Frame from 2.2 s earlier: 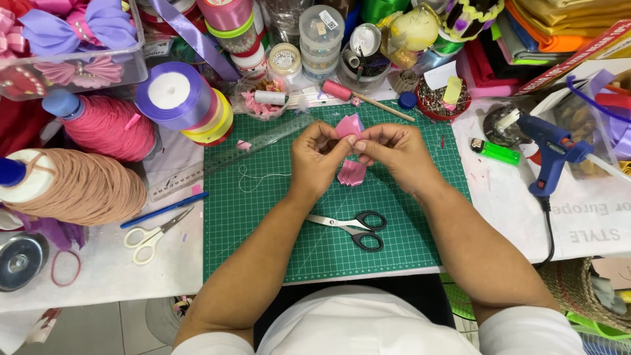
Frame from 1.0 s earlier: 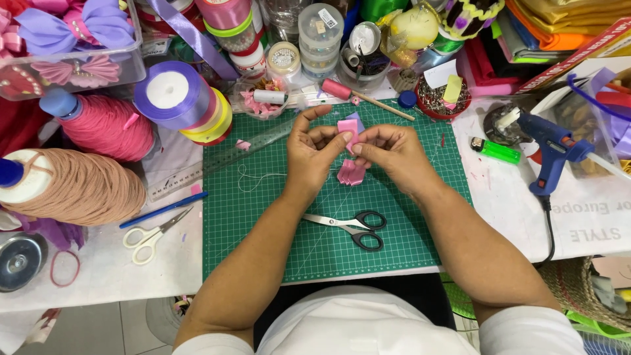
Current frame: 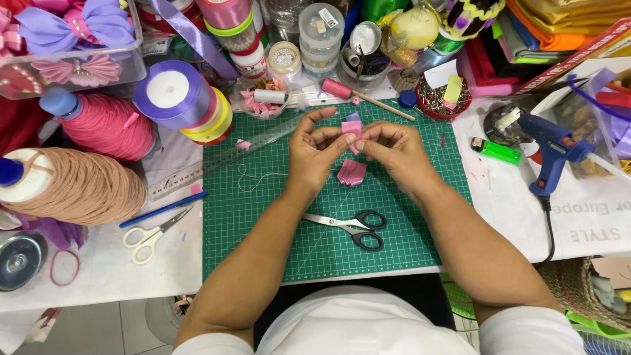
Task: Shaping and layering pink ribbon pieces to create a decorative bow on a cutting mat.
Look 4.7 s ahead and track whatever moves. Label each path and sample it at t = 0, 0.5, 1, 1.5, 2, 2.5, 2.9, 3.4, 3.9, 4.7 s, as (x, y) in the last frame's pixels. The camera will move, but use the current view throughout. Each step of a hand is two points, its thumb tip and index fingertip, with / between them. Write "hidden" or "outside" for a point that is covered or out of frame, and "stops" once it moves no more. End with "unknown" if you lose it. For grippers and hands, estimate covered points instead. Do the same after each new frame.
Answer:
pink satin ribbon strip: (352, 134) (351, 135) (352, 137) (360, 155) (363, 176) (359, 178) (361, 173) (361, 154) (359, 165) (344, 141)
left hand: (356, 138)/(334, 109) (353, 140)/(334, 108) (355, 140)/(333, 108) (359, 154)/(347, 108) (362, 172)/(365, 125) (362, 176)/(364, 129) (362, 171)/(361, 126) (353, 144)/(348, 115) (357, 158)/(360, 123) (341, 145)/(322, 113)
right hand: (353, 145)/(355, 140) (353, 148)/(355, 145) (354, 148)/(355, 146) (358, 145)/(353, 137) (361, 172)/(352, 162) (358, 174)/(360, 167) (358, 167)/(360, 161) (358, 151)/(359, 148) (357, 157)/(358, 154) (361, 155)/(359, 149)

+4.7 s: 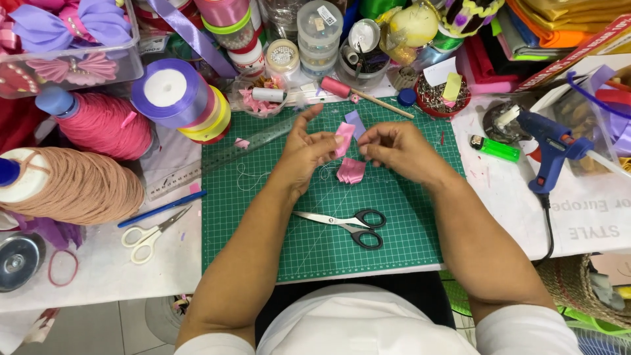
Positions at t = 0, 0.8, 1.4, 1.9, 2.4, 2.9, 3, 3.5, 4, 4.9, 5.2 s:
pink satin ribbon strip: (343, 139) (353, 135) (354, 134) (334, 132) (352, 130) (364, 136) (364, 136) (351, 136) (346, 130) stops
left hand: (340, 142)/(321, 110) (349, 140)/(322, 104) (347, 135)/(320, 103) (331, 123)/(299, 99) (349, 132)/(320, 101) (363, 149)/(337, 106) (363, 151)/(338, 107) (350, 136)/(329, 104) (344, 133)/(314, 99) (348, 139)/(320, 103) (345, 135)/(313, 102)
right hand: (361, 153)/(358, 147) (351, 143)/(353, 138) (355, 136)/(354, 132) (363, 142)/(356, 134) (350, 140)/(351, 132) (363, 125)/(366, 123) (362, 126)/(365, 123) (348, 142)/(351, 133) (354, 145)/(351, 139) (348, 142)/(352, 129) (352, 139)/(355, 129)

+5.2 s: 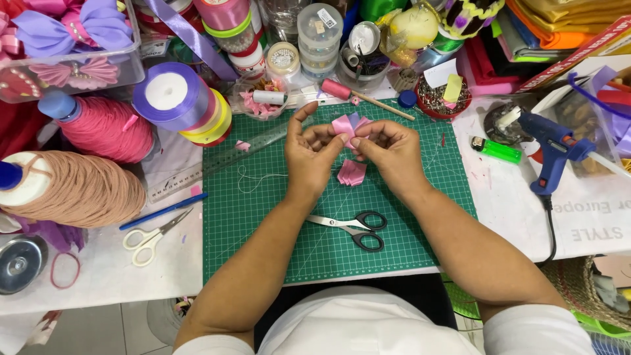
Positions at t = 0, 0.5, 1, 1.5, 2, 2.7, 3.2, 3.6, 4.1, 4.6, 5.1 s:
left hand: (345, 138)/(313, 104) (352, 140)/(320, 105) (338, 127)/(305, 98) (351, 140)/(319, 101) (346, 139)/(314, 102) (353, 143)/(321, 100) (349, 147)/(316, 100) (353, 153)/(322, 99) (357, 144)/(328, 108) (350, 141)/(321, 103) (351, 140)/(322, 102)
right hand: (352, 141)/(355, 131) (356, 138)/(370, 107) (349, 146)/(348, 129) (362, 130)/(363, 126) (361, 133)/(362, 128) (360, 134)/(367, 126) (358, 135)/(366, 125) (352, 146)/(360, 127) (356, 138)/(367, 121) (354, 144)/(359, 124) (352, 150)/(359, 126)

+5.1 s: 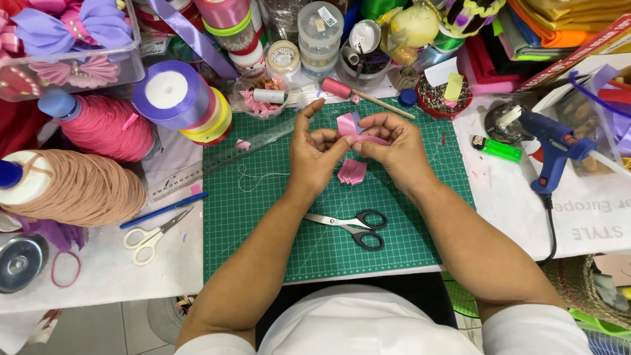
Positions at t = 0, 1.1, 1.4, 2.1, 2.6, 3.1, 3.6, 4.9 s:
right hand: (352, 149)/(359, 124) (357, 141)/(363, 123) (356, 140)/(362, 123) (348, 156)/(347, 139) (355, 140)/(356, 141) (358, 142)/(359, 136) (348, 144)/(352, 141) (360, 135)/(364, 114)

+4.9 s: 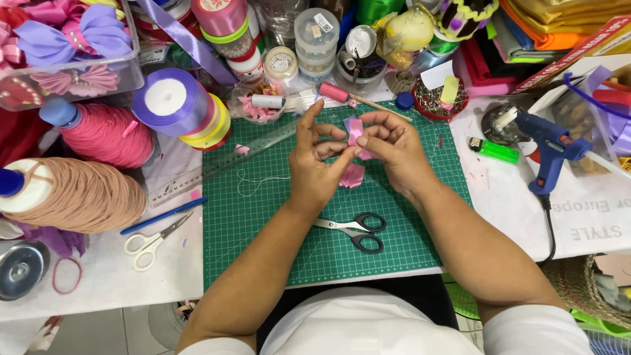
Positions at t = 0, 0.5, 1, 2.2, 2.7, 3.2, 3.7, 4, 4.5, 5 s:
left hand: (356, 148)/(314, 101) (347, 140)/(299, 100) (352, 143)/(309, 103) (341, 143)/(332, 116) (343, 146)/(338, 118) (350, 149)/(341, 121) (356, 145)/(352, 128) (357, 145)/(353, 130) (360, 145)/(358, 130) (366, 150)/(364, 135)
right hand: (357, 139)/(361, 118) (351, 151)/(355, 121) (353, 150)/(354, 122) (376, 146)/(353, 131) (355, 160)/(354, 130) (349, 147)/(349, 141) (354, 139)/(358, 139) (354, 139)/(361, 135) (355, 140)/(360, 130) (358, 145)/(359, 137)

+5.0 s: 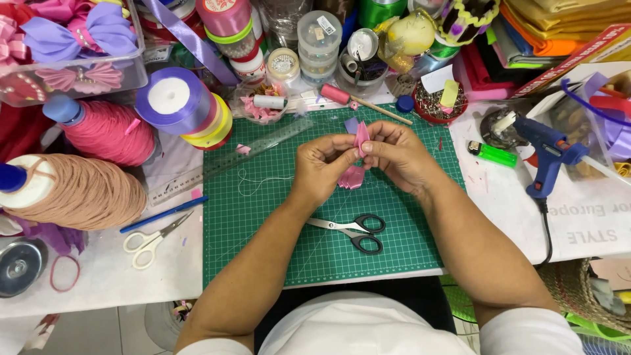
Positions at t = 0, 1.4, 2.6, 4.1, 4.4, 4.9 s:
pink satin ribbon strip: (362, 138) (347, 137) (352, 136) (352, 136) (351, 135) (357, 133)
left hand: (367, 151)/(366, 136) (347, 138)/(343, 135) (353, 141)/(350, 138) (350, 139)/(337, 126) (352, 141)/(339, 127) (351, 142)/(335, 116)
right hand: (359, 146)/(360, 138) (348, 156)/(350, 153) (352, 148)/(358, 141) (352, 147)/(361, 131) (352, 148)/(361, 119) (356, 145)/(367, 116)

